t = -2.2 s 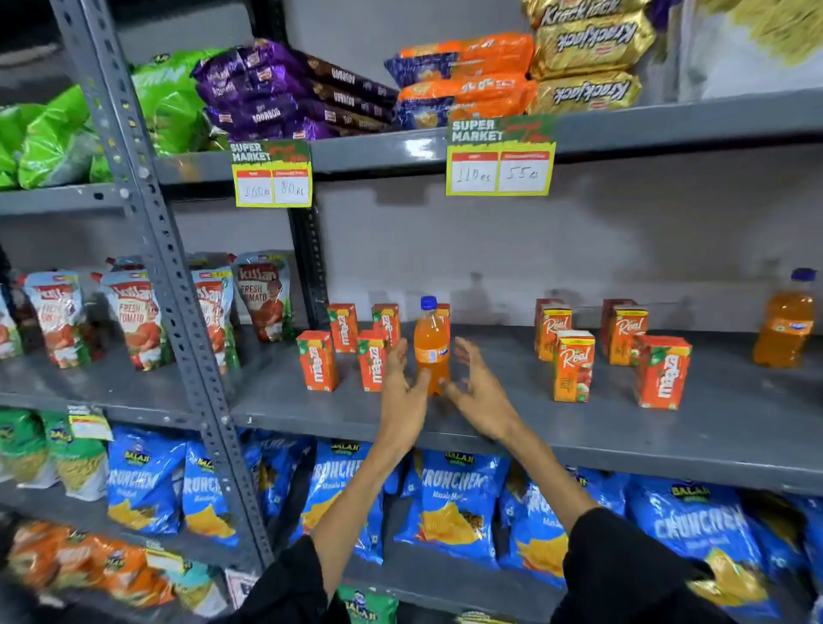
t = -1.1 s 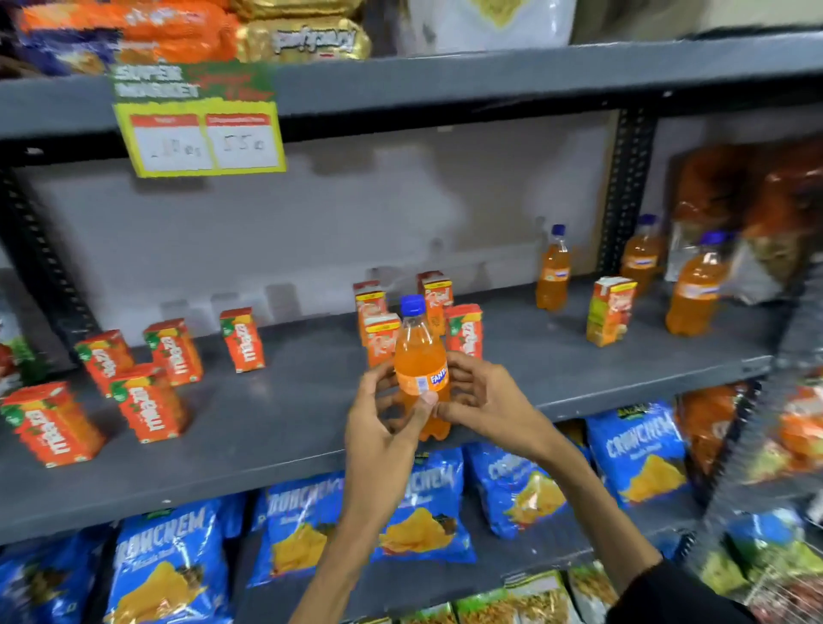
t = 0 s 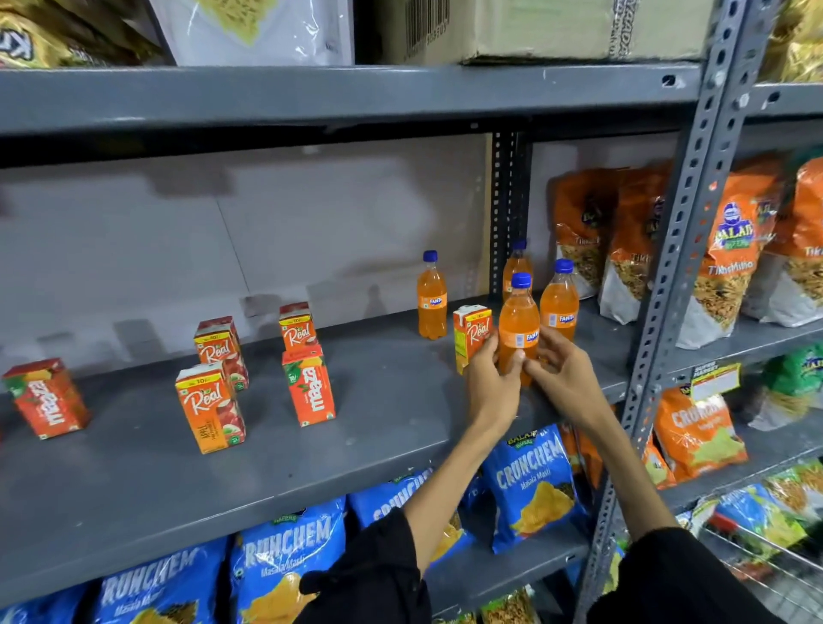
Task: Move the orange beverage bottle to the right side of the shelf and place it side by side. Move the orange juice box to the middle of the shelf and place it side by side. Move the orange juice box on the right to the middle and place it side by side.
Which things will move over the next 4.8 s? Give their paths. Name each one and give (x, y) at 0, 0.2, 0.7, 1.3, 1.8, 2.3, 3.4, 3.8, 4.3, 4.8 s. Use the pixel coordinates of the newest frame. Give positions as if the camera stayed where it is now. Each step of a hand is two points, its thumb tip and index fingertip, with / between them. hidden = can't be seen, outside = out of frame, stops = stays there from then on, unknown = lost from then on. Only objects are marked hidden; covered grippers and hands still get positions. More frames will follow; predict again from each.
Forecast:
orange-red Maaza juice box: (309, 385) (309, 385) (309, 385) (309, 385) (309, 385) (307, 402) (5, 461) (5, 463) outside outside
left hand: (521, 353)/(516, 335) (517, 358)/(510, 333) (513, 369)/(501, 332) (512, 377)/(504, 355) (294, 407)/(268, 381) (301, 424)/(287, 390) outside outside (138, 491)/(133, 485) (443, 369)/(431, 346)
right hand: (519, 362)/(521, 325) (519, 366)/(541, 322) (524, 367)/(539, 337) (523, 375)/(532, 359) (319, 399)/(328, 359) (304, 425)/(306, 390) (5, 492)/(33, 449) (1, 493)/(39, 443) (234, 448)/(218, 443) (485, 375)/(484, 346)

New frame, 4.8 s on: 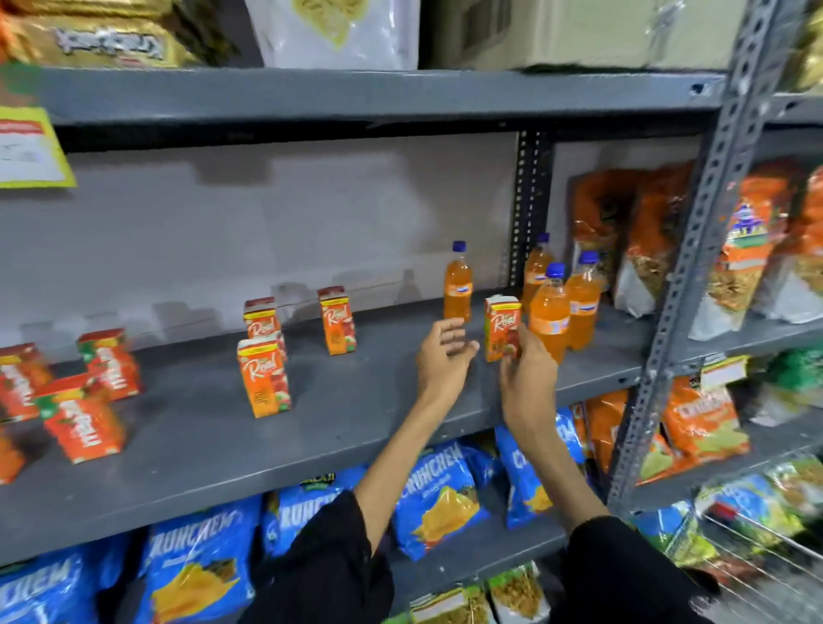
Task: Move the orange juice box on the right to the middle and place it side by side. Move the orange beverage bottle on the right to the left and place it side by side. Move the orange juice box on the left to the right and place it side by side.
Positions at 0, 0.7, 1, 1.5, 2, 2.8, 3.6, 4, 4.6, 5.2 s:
orange Fanta bottle with blue cap: (549, 316) (549, 316) (549, 316) (549, 316) (549, 316) (548, 318) (498, 315) stops
orange Real juice box: (502, 328) (480, 333) (415, 341) (348, 362) stops
left hand: (474, 349)/(462, 328) (471, 353)/(462, 326) (409, 361)/(400, 335) (343, 383)/(330, 354) (350, 384)/(332, 356) (548, 351)/(525, 327) (498, 343)/(479, 318) (493, 343)/(477, 315) (362, 395)/(365, 378) outside
right hand: (513, 355)/(512, 329) (491, 346)/(497, 329) (427, 353)/(434, 330) (356, 373)/(359, 340) (358, 374)/(362, 342) (568, 343)/(567, 319) (513, 340)/(512, 311) (512, 343)/(509, 316) (399, 377)/(394, 363) (35, 461)/(125, 411)

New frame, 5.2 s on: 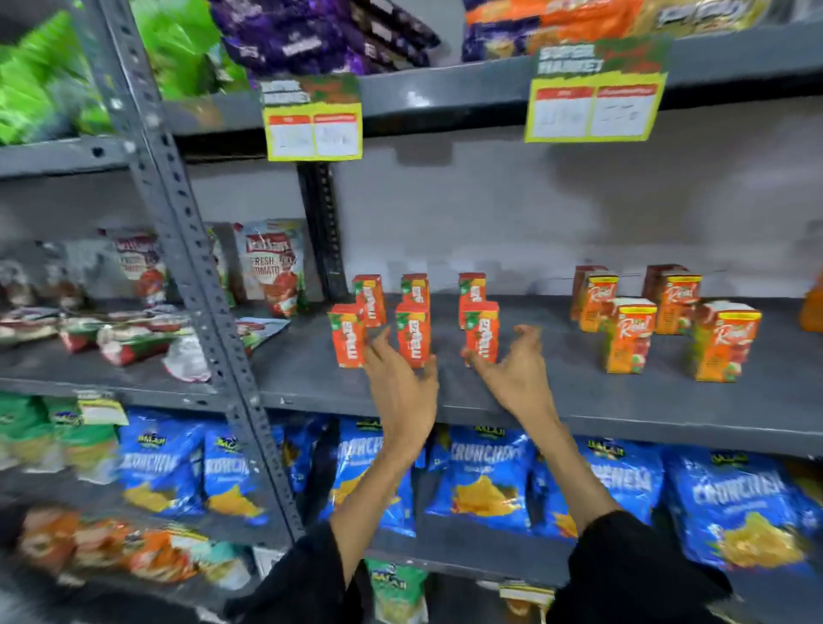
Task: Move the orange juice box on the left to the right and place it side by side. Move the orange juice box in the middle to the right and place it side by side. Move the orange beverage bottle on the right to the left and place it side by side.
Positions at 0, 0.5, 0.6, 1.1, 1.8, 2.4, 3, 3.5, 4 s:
left hand: (433, 358)/(393, 335) (428, 352)/(396, 338) (425, 352)/(395, 340) (427, 353)/(396, 341) (653, 374)/(601, 343) (657, 357)/(612, 346) (674, 357)/(596, 333) outside outside
right hand: (464, 357)/(510, 338) (454, 359)/(494, 345) (453, 359)/(495, 344) (452, 359)/(493, 344) (703, 366)/(764, 353) (686, 366)/(740, 357) (696, 366)/(744, 348) outside outside

